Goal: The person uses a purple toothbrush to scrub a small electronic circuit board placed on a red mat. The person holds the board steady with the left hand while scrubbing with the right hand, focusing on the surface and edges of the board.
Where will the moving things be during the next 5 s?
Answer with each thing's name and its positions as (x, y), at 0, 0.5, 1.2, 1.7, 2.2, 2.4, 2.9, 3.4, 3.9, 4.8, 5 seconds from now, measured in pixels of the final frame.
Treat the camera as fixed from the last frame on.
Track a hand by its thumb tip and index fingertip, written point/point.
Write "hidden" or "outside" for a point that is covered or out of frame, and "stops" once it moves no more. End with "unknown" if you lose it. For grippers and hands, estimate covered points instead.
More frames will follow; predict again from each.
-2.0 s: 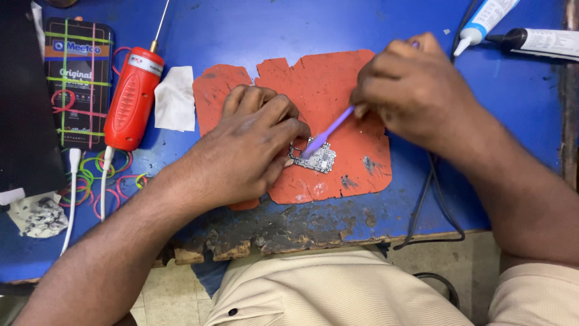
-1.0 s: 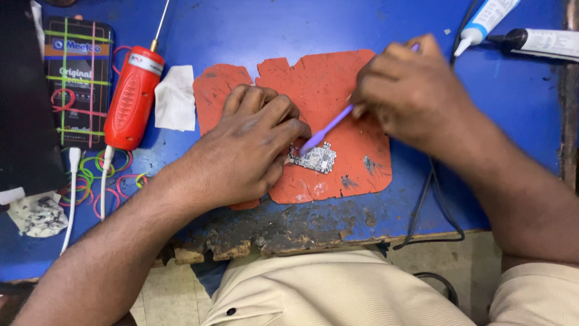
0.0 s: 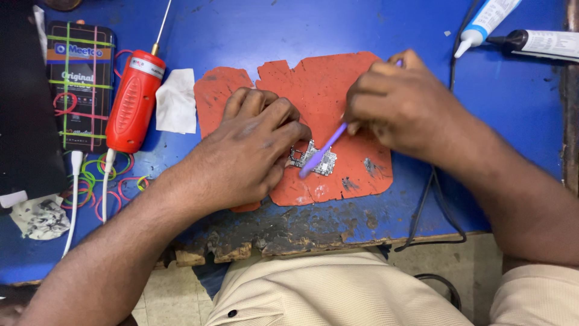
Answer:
purple toothbrush: (339, 132) (356, 117) (356, 121) (358, 127) (362, 117) (369, 98) (363, 106) (365, 112) (338, 142) (339, 132) (353, 111)
small circuit board: (316, 160) (313, 160) (313, 160) (312, 159) (315, 159) (322, 144) (308, 158) (319, 164) (316, 160) stops
left hand: (282, 158)/(302, 136) (282, 159)/(302, 137) (280, 159)/(302, 137) (281, 159)/(302, 139) (283, 158)/(301, 138) (292, 149)/(298, 141) (299, 149)/(280, 131) (301, 180)/(311, 137) (295, 166)/(314, 139) (287, 148)/(309, 129) (288, 146)/(310, 129)
right hand: (370, 118)/(364, 121) (369, 111)/(371, 112) (374, 116)/(371, 115) (378, 121)/(370, 121) (388, 107)/(383, 106) (388, 87)/(402, 80) (381, 90)/(395, 84) (381, 99)/(391, 94) (368, 117)/(362, 126) (375, 112)/(364, 120) (370, 100)/(366, 105)

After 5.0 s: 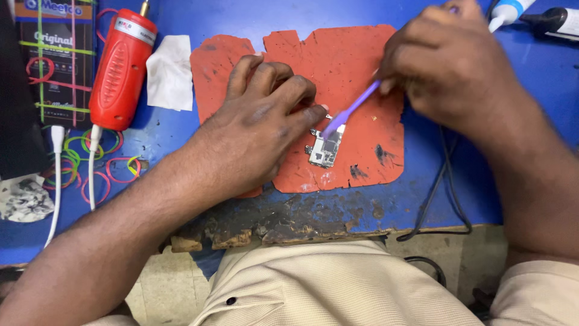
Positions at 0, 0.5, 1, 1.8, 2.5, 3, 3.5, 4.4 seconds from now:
purple toothbrush: (368, 92) (353, 124) (377, 93) (363, 122) (360, 107) (359, 112) (369, 98) (370, 102)
left hand: (295, 129)/(320, 111) (293, 135)/(319, 113) (289, 135)/(317, 113) (289, 136)/(318, 112) (289, 138)/(318, 114) (289, 137)/(320, 111) (288, 139)/(319, 113) (304, 144)/(318, 117)
right hand: (387, 81)/(384, 86) (388, 103)/(373, 104) (391, 88)/(391, 92) (398, 102)/(389, 108) (387, 90)/(379, 99) (397, 92)/(390, 99) (400, 83)/(393, 90) (393, 95)/(387, 94)

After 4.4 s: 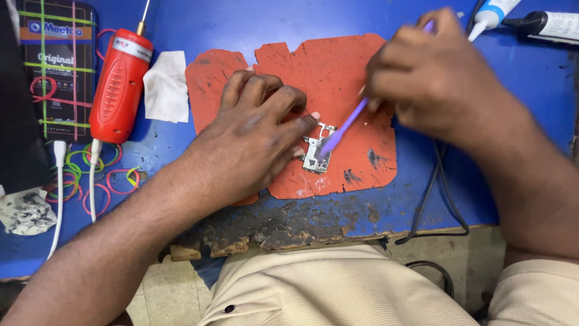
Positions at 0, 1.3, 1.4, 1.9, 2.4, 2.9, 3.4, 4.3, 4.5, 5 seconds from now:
purple toothbrush: (359, 109) (347, 129) (354, 113) (345, 121) (360, 98) (334, 132) (351, 105) (361, 99) (359, 107) (353, 117)
left hand: (296, 151)/(309, 125) (299, 148)/(311, 124) (301, 151)/(310, 125) (299, 151)/(310, 127) (292, 149)/(309, 125) (279, 140)/(308, 123) (280, 139)/(310, 125) (280, 143)/(309, 127) stops
right hand: (381, 102)/(374, 101) (385, 116)/(373, 111) (384, 99)/(374, 109) (384, 110)/(374, 109) (369, 91)/(368, 92) (378, 117)/(363, 115) (377, 91)/(365, 97) (382, 88)/(374, 93) (387, 101)/(372, 104) (383, 107)/(378, 110)

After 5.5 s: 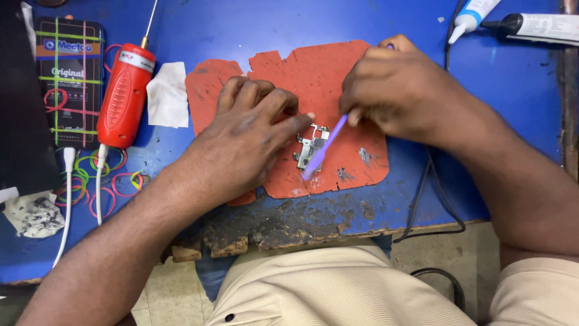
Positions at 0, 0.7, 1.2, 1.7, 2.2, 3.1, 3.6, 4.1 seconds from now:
purple toothbrush: (341, 123) (289, 119) (269, 135) (266, 131) (261, 124) (261, 126) (251, 119) (268, 141)
left hand: (278, 145)/(307, 119) (284, 136)/(280, 110) (287, 147)/(293, 134) (268, 149)/(279, 139) (273, 136)/(285, 132) (264, 143)/(284, 133) (271, 139)/(282, 133) (267, 163)/(290, 149)
right hand: (354, 122)/(353, 116) (441, 5)/(432, 8) (428, 23)/(412, 27) (428, 24)/(413, 26) (421, 29)/(408, 29) (354, 108)/(328, 95) stops

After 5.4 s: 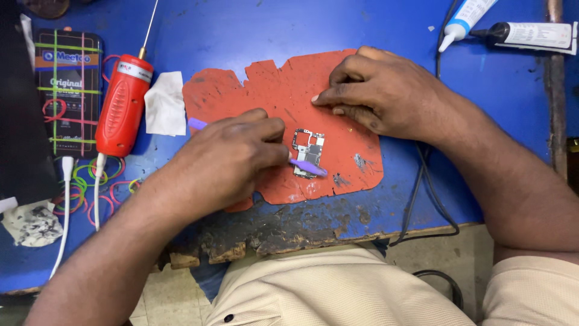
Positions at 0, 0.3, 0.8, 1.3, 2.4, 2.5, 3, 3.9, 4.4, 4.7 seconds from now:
purple toothbrush: (261, 149) (259, 146) (253, 134) (250, 121) (244, 126) (249, 129) (246, 126) (254, 131) (264, 145) (263, 151)
left hand: (252, 168)/(279, 154) (253, 161)/(276, 149) (243, 157)/(271, 140) (260, 139)/(275, 130) (251, 149)/(278, 136) (250, 149)/(279, 136) (257, 145)/(276, 139) (264, 153)/(277, 145) (254, 163)/(278, 155) (256, 165)/(279, 154)

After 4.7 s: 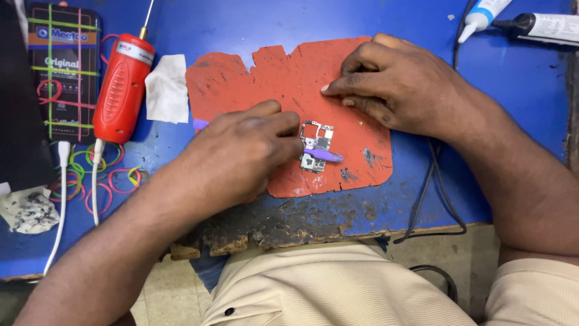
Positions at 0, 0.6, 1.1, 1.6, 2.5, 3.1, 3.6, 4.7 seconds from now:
purple toothbrush: (270, 142) (263, 141) (263, 134) (250, 125) (253, 133) (256, 130) (251, 124) (265, 130)
left hand: (262, 156)/(287, 146) (246, 171)/(277, 153) (256, 159)/(284, 144) (255, 149)/(279, 142) (258, 162)/(281, 147) (252, 164)/(283, 143) (253, 154)/(280, 139) (261, 149)/(280, 138)

